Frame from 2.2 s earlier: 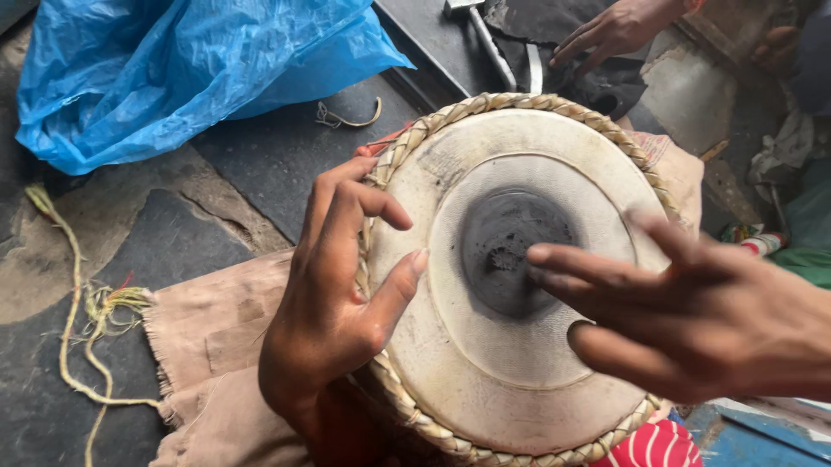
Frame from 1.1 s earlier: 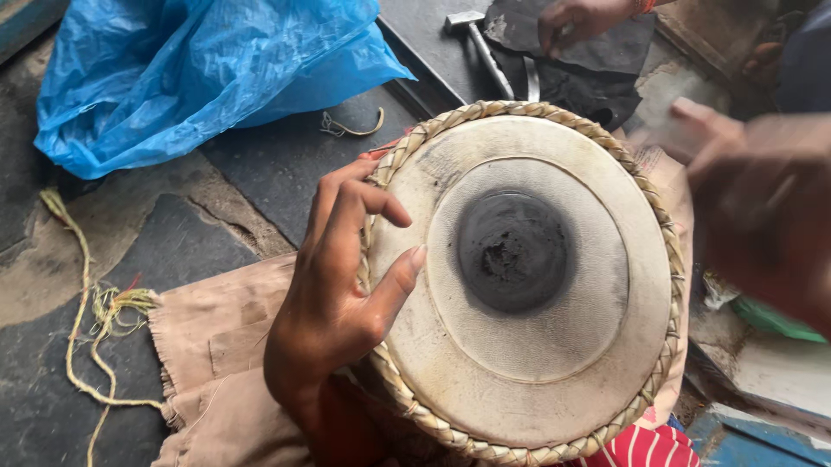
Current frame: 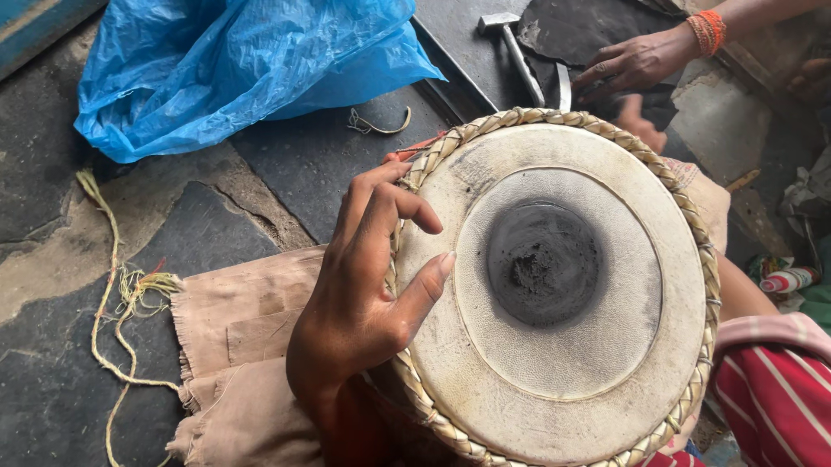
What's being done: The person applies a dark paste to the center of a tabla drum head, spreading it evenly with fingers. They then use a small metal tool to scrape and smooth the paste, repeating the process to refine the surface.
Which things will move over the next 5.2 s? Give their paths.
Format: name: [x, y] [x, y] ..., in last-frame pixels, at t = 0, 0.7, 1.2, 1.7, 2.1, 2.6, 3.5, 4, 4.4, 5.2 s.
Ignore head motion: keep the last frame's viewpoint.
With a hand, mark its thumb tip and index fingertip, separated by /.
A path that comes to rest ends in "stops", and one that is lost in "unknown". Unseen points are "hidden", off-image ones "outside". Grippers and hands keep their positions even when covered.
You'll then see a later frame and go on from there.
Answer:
tabla drum with braided rim: [554, 291] [550, 289] [552, 282] [552, 282] [550, 279] [547, 277] [547, 269] [547, 273] [552, 280] [556, 279]
left hand: [446, 264]/[429, 222] [451, 268]/[432, 221] [450, 276]/[444, 238] [439, 275]/[435, 245] [435, 273]/[427, 247] [433, 283]/[423, 267] [433, 279]/[423, 262] [431, 289]/[425, 273] [428, 278]/[424, 265] [422, 281]/[422, 264]
right hand: [601, 105]/[602, 93] [602, 331]/[573, 291] [563, 318]/[533, 272] [585, 311]/[531, 280] [621, 306]/[576, 279] [601, 274]/[579, 260] [608, 327]/[568, 299] [594, 304]/[580, 274] [595, 359]/[577, 344] [602, 358]/[581, 353]

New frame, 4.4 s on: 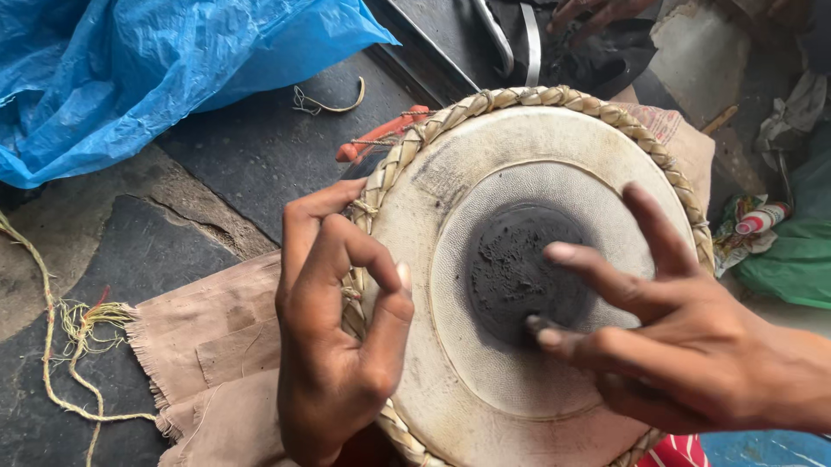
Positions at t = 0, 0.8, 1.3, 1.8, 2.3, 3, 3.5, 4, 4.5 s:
left hand: [394, 293]/[386, 283] [387, 300]/[384, 284] [384, 295]/[381, 284] [388, 296]/[389, 282] [372, 298]/[373, 281] [413, 277]/[388, 229] [423, 276]/[400, 208] [424, 272]/[411, 233] [422, 277]/[410, 246]
right hand: [580, 363]/[561, 350] [587, 358]/[566, 359] [599, 290]/[570, 255] [579, 375]/[562, 352] [615, 322]/[595, 288] [557, 372]/[511, 296] [605, 341]/[556, 283] [569, 321]/[530, 297] [584, 362]/[548, 341]

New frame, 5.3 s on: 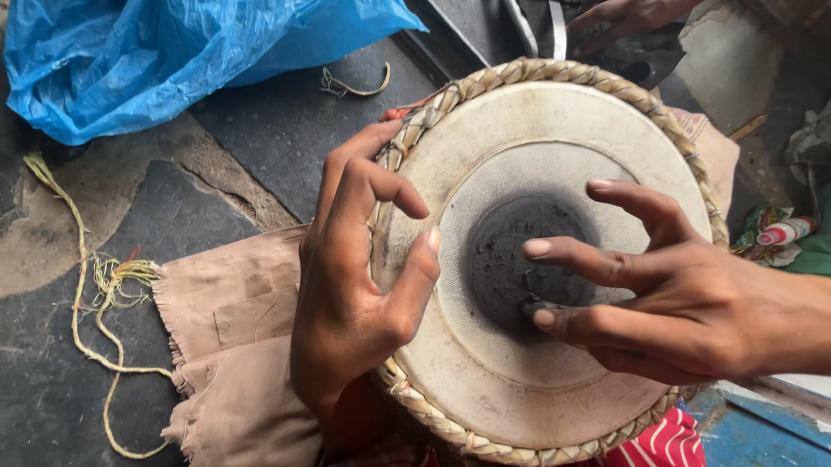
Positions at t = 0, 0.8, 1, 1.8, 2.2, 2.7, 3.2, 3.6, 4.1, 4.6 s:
left hand: [425, 239]/[410, 215] [422, 238]/[408, 216] [422, 252]/[407, 233] [418, 259]/[403, 246] [420, 259]/[409, 242] [417, 259]/[409, 237] [424, 271]/[415, 247] [414, 266]/[408, 242] [409, 251]/[387, 229] [422, 246]/[388, 200]
right hand: [584, 347]/[562, 335] [572, 325]/[541, 317] [573, 286]/[537, 261] [587, 278]/[564, 243] [570, 347]/[546, 334] [584, 335]/[567, 309] [572, 278]/[547, 252] [572, 361]/[559, 346] [616, 303]/[617, 264] [627, 379]/[596, 316]

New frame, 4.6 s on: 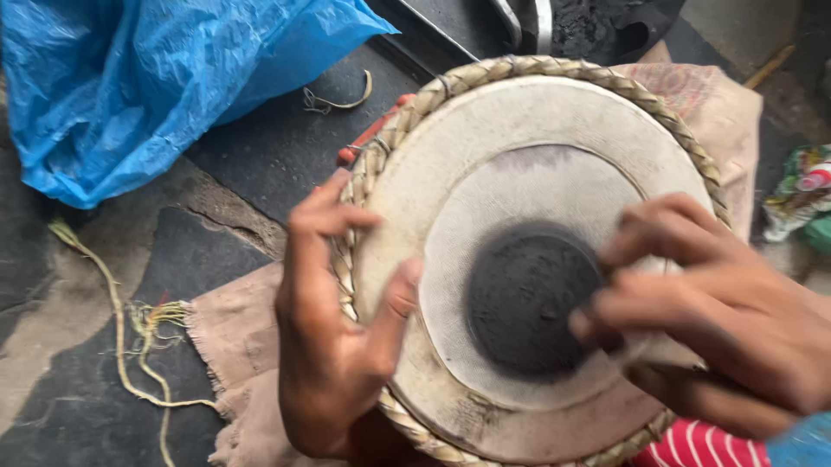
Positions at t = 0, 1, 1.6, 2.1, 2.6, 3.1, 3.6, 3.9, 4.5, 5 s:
left hand: [412, 265]/[369, 225] [420, 268]/[387, 241] [425, 264]/[394, 251] [416, 268]/[392, 252] [408, 270]/[380, 266] [398, 261]/[373, 264] [390, 254]/[362, 261] [390, 261]/[367, 266] stops
right hand: [648, 375]/[603, 315] [625, 343]/[572, 308] [614, 343]/[576, 311] [612, 299]/[562, 274] [596, 337]/[580, 320] [599, 360]/[565, 340] [601, 349]/[570, 326] [587, 349]/[568, 332] [576, 351]/[552, 331] [579, 378]/[553, 354]

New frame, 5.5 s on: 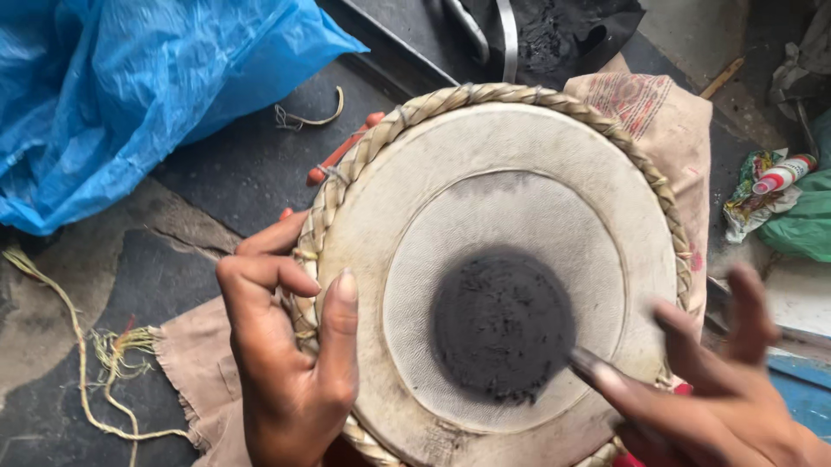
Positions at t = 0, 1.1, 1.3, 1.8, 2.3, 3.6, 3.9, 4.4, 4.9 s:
tabla drum with braided rim: [493, 285] [513, 295] [509, 289] [501, 281] stops
thin flat metal scraper blade: [509, 39] [509, 39] [509, 39] [720, 10] hidden outside outside outside outside
left hand: [350, 281]/[305, 279] [322, 252]/[293, 250] [314, 239]/[284, 233] [275, 277]/[224, 270] outside/[807, 321] [704, 356]/[671, 334] [689, 366]/[673, 329] [704, 367]/[672, 340] [713, 407]/[702, 370]
right hand: [607, 376]/[588, 349] [600, 8]/outside [507, 31]/[514, 15] [652, 42]/[644, 36] [758, 258]/[736, 263] [748, 327]/[727, 288] [733, 357]/[711, 241] [748, 325]/[702, 282] [798, 394]/[752, 400]

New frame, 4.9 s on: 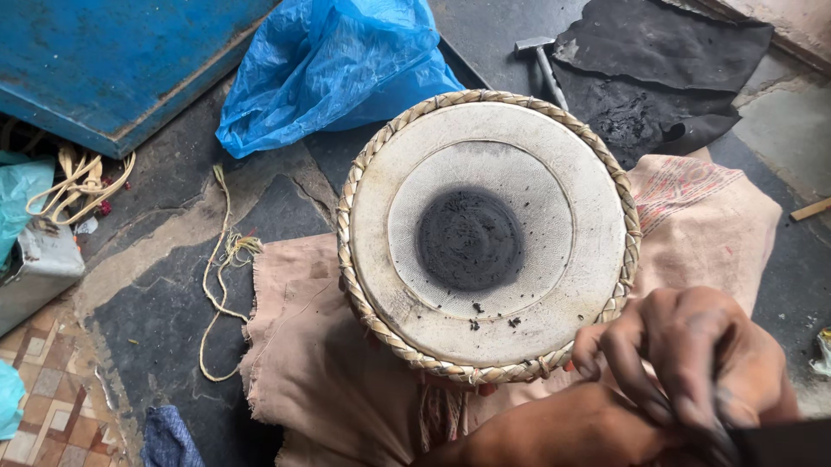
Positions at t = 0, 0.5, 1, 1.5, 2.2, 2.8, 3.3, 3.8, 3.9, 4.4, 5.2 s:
thin flat metal scraper blade: [773, 444] [782, 429] [517, 345] [448, 278] [535, 273] [440, 201] [434, 208] [430, 220] [436, 237] [422, 240] [513, 272]
left hand: [670, 447]/[677, 419] [699, 438]/[713, 430] [519, 389]/[529, 387] [420, 337]/[420, 326] [471, 313]/[477, 266] [385, 284]/[385, 249] [396, 321]/[394, 261] [398, 344]/[396, 280] [408, 351]/[401, 293] [412, 357]/[396, 299] [502, 391]/[473, 328]
right hand: [749, 444]/[701, 437] [772, 370]/[703, 342] [703, 108]/[706, 99] [679, 107]/[672, 98] [576, 280]/[565, 255] [535, 223]/[511, 200] [541, 230]/[503, 211] [533, 223]/[494, 218] [532, 229]/[489, 227] [516, 218]/[474, 224] [572, 207]/[526, 232]

